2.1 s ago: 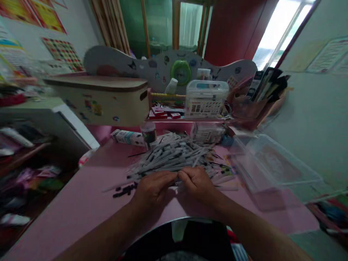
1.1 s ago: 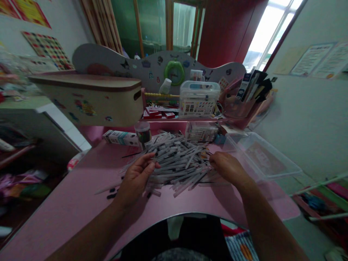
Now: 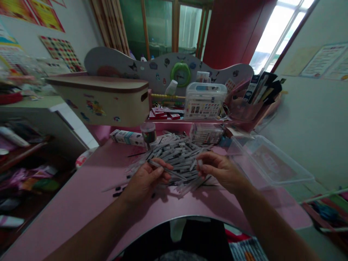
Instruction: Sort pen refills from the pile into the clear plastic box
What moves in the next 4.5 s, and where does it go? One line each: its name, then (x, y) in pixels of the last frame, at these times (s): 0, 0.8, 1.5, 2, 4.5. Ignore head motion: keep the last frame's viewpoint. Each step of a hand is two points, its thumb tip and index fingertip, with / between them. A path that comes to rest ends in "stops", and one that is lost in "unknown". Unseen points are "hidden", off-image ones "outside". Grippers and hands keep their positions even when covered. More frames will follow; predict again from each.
translucent grey gel pen: (166, 170) (160, 160) (169, 171) (176, 172) (247, 162)
left hand: (166, 168)/(163, 165) (153, 157)/(157, 158) (166, 181)/(170, 170) (168, 178)/(175, 178) (164, 176)/(171, 164)
right hand: (200, 168)/(197, 161) (184, 163)/(187, 161) (188, 164)/(186, 163) (189, 163)/(183, 168) (247, 151)/(253, 153)

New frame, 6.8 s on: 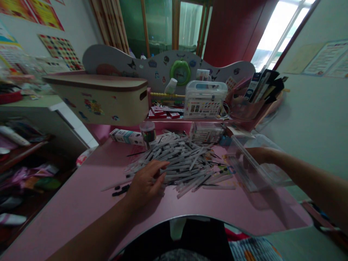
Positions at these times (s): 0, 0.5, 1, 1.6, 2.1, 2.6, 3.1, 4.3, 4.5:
left hand: (163, 173)/(169, 165) (163, 173)/(169, 166) (163, 174)/(170, 167) (163, 174)/(170, 168) (162, 174)/(169, 168) (162, 172)/(169, 167) (165, 175)/(171, 169) (167, 168)/(169, 168) (167, 167)/(169, 167)

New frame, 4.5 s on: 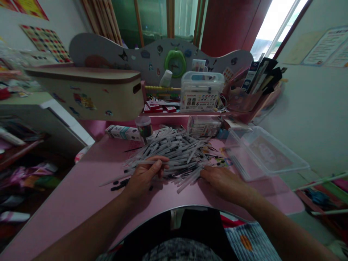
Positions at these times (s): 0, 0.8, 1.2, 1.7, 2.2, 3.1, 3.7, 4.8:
translucent grey gel pen: (151, 162) (157, 160) (157, 158) (157, 157) (156, 158) (157, 158) (156, 158) (163, 160)
thin pen refill: (206, 180) (201, 147) (181, 159) (181, 159) (178, 161) (179, 158) hidden hidden
left hand: (164, 161)/(167, 161) (162, 159)/(165, 158) (158, 155)/(160, 155) (159, 155)/(160, 155) (160, 157)/(162, 157) (155, 158)/(159, 155) (153, 156)/(159, 156) (161, 159)/(164, 157)
right hand: (206, 179)/(202, 181) (202, 150)/(197, 148) (186, 163)/(186, 163) (189, 164)/(184, 164) (187, 164)/(182, 164) (189, 156)/(183, 155) (211, 147)/(210, 150) (191, 165)/(189, 161)

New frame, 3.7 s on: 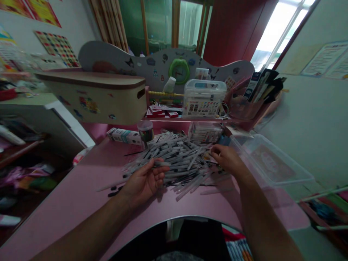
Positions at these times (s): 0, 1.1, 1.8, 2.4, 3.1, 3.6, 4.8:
translucent grey gel pen: (157, 163) (164, 166) (163, 168) (163, 167) (161, 169) stops
left hand: (154, 162)/(160, 161) (161, 165)/(165, 163) (167, 167)/(169, 165) (167, 166)/(169, 164) (168, 170)/(170, 168) stops
right hand: (212, 154)/(211, 157) (192, 172)/(190, 168) (181, 171)/(184, 166) (182, 171)/(183, 167) (181, 170)/(183, 166) (181, 169)/(183, 175) (181, 168)/(185, 175)

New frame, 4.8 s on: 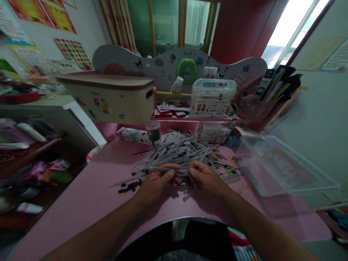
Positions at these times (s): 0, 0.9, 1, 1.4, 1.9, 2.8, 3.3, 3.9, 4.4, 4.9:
translucent grey gel pen: (170, 170) (158, 160) (158, 160) (160, 161) (164, 163) (180, 168) (183, 171) (184, 175) stops
left hand: (177, 171)/(179, 168) (160, 158)/(166, 162) (161, 159)/(167, 162) (164, 160)/(167, 163) (168, 164)/(172, 166) (180, 174)/(184, 176) (181, 177)/(190, 174) (182, 182)/(190, 180) (182, 182)/(189, 180) (179, 184)/(180, 181)
right hand: (188, 168)/(192, 176) (216, 152)/(215, 154) (209, 161)/(207, 163) (183, 191)/(182, 189) (179, 187)/(179, 187) (189, 165)/(191, 164) (189, 164)/(187, 167) (188, 166)/(185, 175) (187, 167)/(184, 175) (184, 181)/(182, 185)

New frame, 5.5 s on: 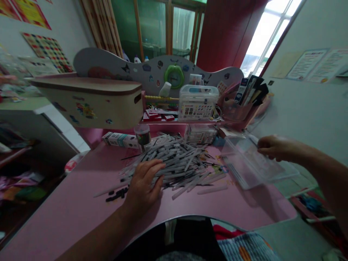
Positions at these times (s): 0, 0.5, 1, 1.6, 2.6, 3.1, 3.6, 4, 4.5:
translucent grey gel pen: (256, 141) (238, 165) (236, 171) stops
translucent grey gel pen: hidden hidden hidden hidden (152, 173) (169, 171) (150, 159) (149, 163) (149, 164)
left hand: (160, 175)/(165, 166) (155, 170)/(159, 166) (153, 168)/(157, 164) (150, 166)/(155, 164) (158, 173)/(162, 174) (167, 180)/(173, 175) (152, 162)/(152, 162) (157, 167)/(157, 164) (155, 165)/(156, 163)
right hand: (257, 152)/(261, 155) (236, 146)/(238, 151) (236, 141)/(243, 146) (191, 183)/(189, 188) (190, 156)/(191, 155) (178, 167)/(178, 164) (178, 184)/(177, 185) (175, 183)/(173, 184) (194, 159)/(189, 160)

